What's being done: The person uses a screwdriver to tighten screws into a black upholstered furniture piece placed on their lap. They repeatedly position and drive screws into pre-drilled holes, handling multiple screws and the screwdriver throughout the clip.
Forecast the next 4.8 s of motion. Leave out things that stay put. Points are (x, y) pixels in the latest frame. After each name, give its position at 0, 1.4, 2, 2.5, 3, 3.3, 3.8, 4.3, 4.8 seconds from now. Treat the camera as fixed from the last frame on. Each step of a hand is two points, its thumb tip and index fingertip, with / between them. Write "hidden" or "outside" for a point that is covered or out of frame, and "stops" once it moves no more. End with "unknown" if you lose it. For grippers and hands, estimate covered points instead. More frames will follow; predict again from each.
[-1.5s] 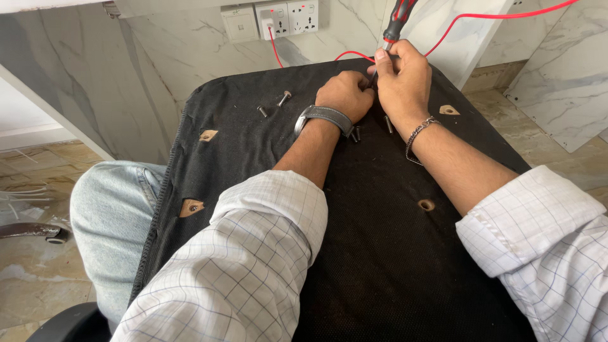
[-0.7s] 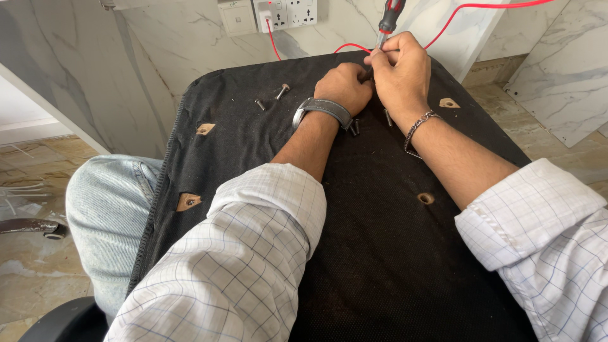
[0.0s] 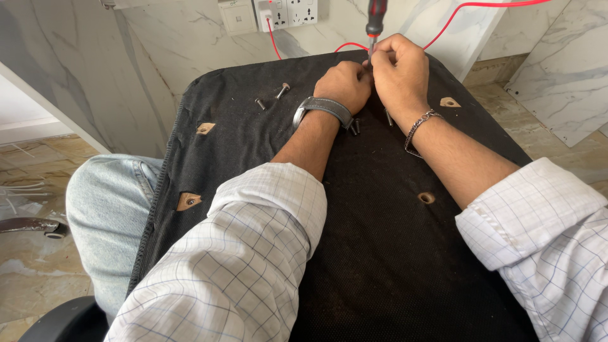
right hand: (379, 51)/(371, 56) (364, 49)/(371, 55) (370, 48)/(379, 55) (369, 48)/(377, 54) (370, 49)/(379, 52) (369, 49)/(368, 54) (369, 52)/(371, 54) (370, 45)/(372, 52) (374, 47)/(370, 52)

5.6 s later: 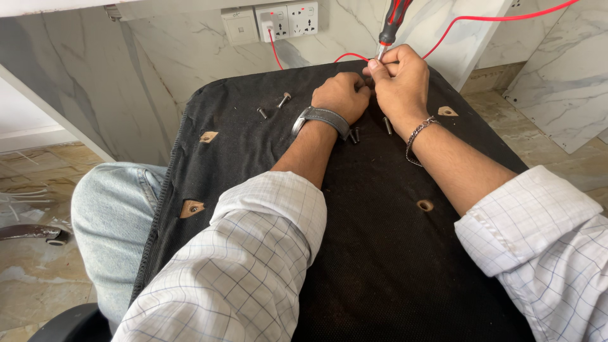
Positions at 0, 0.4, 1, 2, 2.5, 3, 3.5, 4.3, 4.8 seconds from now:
red and black screwdriver: (387, 39) (381, 38) (373, 43) (380, 40) (366, 44) (384, 39) (390, 43) (386, 42) (379, 40)
right hand: (373, 59)/(378, 62) (374, 59)/(375, 63) (365, 63)/(372, 67) (369, 61)/(376, 64) (360, 66)/(368, 71) (375, 63)/(369, 65) (375, 63)/(378, 70) (367, 66)/(378, 69) (369, 65)/(368, 67)

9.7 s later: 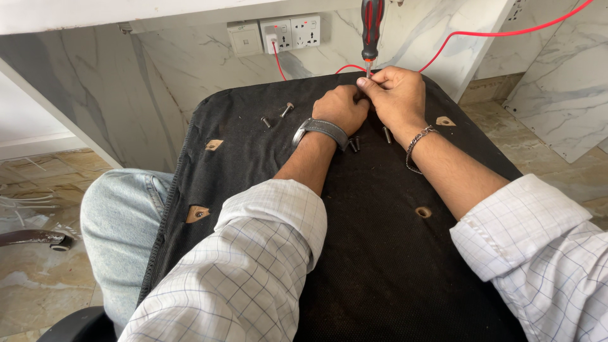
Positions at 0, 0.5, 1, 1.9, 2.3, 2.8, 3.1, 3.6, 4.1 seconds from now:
red and black screwdriver: (370, 55) (377, 52) (373, 56) (377, 54) (385, 53) (387, 52) (384, 53) (390, 51) (390, 53)
right hand: (362, 82)/(366, 86) (367, 80)/(367, 86) (364, 80)/(372, 82) (367, 78)/(372, 83) (370, 77)/(370, 81) (372, 76)/(369, 79) (373, 77)/(378, 83) (375, 74)/(373, 75) (376, 72)/(370, 76)

